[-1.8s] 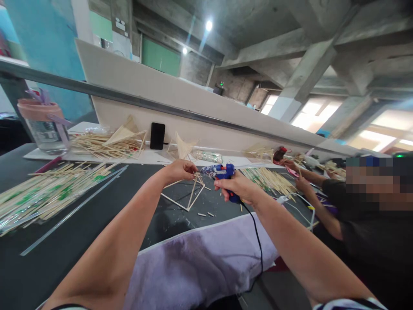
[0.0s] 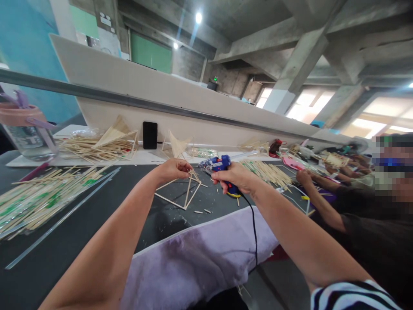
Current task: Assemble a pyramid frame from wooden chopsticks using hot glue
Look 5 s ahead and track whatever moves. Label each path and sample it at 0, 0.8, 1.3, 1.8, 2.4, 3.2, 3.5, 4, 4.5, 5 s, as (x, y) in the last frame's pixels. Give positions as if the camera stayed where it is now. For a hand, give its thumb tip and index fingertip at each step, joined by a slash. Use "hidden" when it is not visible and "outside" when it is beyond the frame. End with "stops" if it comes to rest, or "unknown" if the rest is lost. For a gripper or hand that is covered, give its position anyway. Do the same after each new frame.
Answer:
blue hot glue gun: (219, 164) (221, 173) (221, 188) (228, 195) (232, 202) stops
left hand: (191, 178)/(193, 173) (191, 178)/(194, 172) (192, 178)/(196, 172) (192, 177)/(197, 172) (193, 177)/(197, 172) (195, 178)/(198, 171) (196, 178)/(199, 172) (196, 178)/(200, 172) (198, 177)/(201, 171) (199, 176)/(199, 173)
right hand: (212, 177)/(214, 182) (212, 183)/(212, 189) (217, 195)/(219, 193) (237, 199)/(231, 196) (198, 180)/(199, 168) (191, 179)/(195, 165) (192, 179)/(195, 166) (193, 178)/(195, 166) (194, 179)/(201, 165) (196, 179)/(203, 165)

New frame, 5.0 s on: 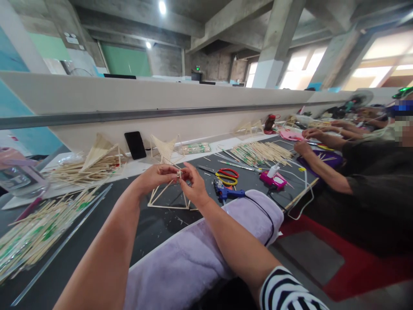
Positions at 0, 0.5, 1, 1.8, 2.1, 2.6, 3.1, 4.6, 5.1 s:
left hand: (179, 177)/(181, 173) (162, 165)/(160, 163) (165, 177)/(161, 181) (180, 176)/(179, 177) (180, 176)/(180, 176) (180, 176)/(180, 175) (179, 176)/(181, 175) (163, 180)/(164, 179) (166, 179)/(165, 179)
right hand: (180, 180)/(184, 164) (183, 179)/(187, 163) (181, 177)/(185, 163) (181, 176)/(178, 169) (181, 176)/(177, 170) (182, 177)/(179, 169) (182, 176)/(178, 169) (170, 180)/(163, 178) (172, 178)/(167, 178)

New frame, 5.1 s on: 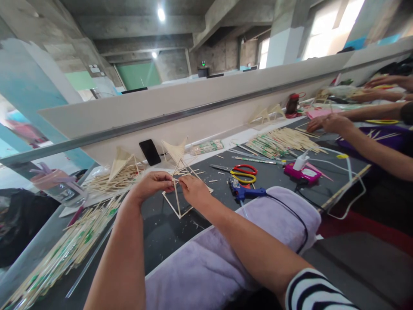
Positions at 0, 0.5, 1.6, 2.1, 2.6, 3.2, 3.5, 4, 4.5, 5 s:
right hand: (181, 182)/(177, 183) (181, 182)/(177, 181) (175, 181)/(178, 184) (175, 182)/(175, 185) (174, 182)/(174, 183) (174, 182)/(173, 183) (173, 181)/(173, 183) (166, 183)/(169, 184) (168, 184)/(171, 183) (167, 181)/(172, 182)

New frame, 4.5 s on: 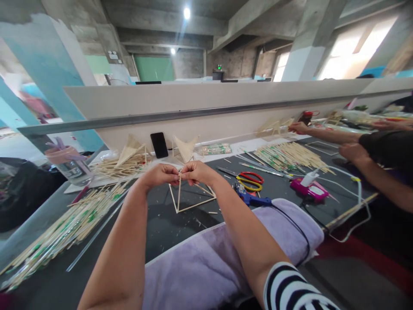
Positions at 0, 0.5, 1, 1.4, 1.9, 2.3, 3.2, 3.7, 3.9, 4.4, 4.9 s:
left hand: (180, 180)/(180, 179) (181, 179)/(180, 179) (181, 179)/(182, 178) (182, 179)/(182, 178) (181, 179)/(182, 177) (182, 176)/(185, 173) (184, 176)/(186, 175) (185, 178)/(191, 168) (178, 179)/(184, 157) (166, 177)/(166, 173) (186, 208)/(186, 207)
right hand: (180, 177)/(183, 177) (179, 174)/(183, 176) (182, 177)/(178, 172) (181, 177)/(181, 176) (184, 173)/(181, 166) (205, 152)/(204, 147) (210, 167)/(206, 162) (207, 168)/(204, 168) (210, 167)/(206, 167) (215, 166)/(213, 164) (218, 142)/(214, 137)

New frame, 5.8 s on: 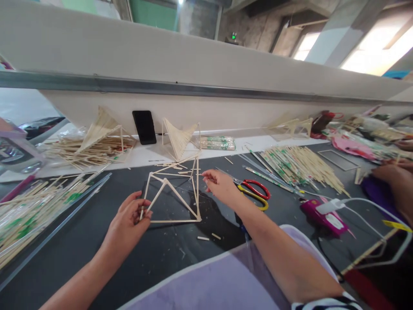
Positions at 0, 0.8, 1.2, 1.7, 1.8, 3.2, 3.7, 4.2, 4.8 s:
wooden chopstick pyramid frame: (175, 194) (167, 184) (158, 177) (157, 179) (157, 180) (158, 181) (163, 186) (166, 194) (170, 199)
left hand: (152, 215)/(150, 207) (144, 208)/(143, 194) (140, 210)/(141, 194) (140, 211)/(142, 195) (139, 211)/(142, 195) (137, 211)/(142, 195) (139, 212)/(143, 195) (142, 212)/(144, 196) (145, 214)/(146, 197)
right hand: (207, 180)/(201, 176) (206, 185)/(200, 182) (200, 187)/(197, 173) (192, 177)/(192, 178) (200, 172)/(200, 174) (197, 181)/(195, 178) (218, 152)/(212, 159) (203, 165)/(202, 166) (355, 129)/(328, 164)

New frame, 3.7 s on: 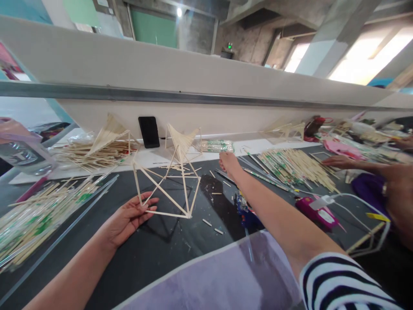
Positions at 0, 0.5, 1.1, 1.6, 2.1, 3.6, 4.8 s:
wooden chopstick pyramid frame: (169, 185) (172, 193) (176, 197) (174, 193) (175, 193) (173, 193) (172, 196)
right hand: (218, 154)/(213, 161) (205, 166)/(203, 167) (313, 133)/(300, 157) (219, 181)/(217, 188) (223, 213)/(221, 214) (214, 153)/(212, 151) (245, 263)/(233, 247)

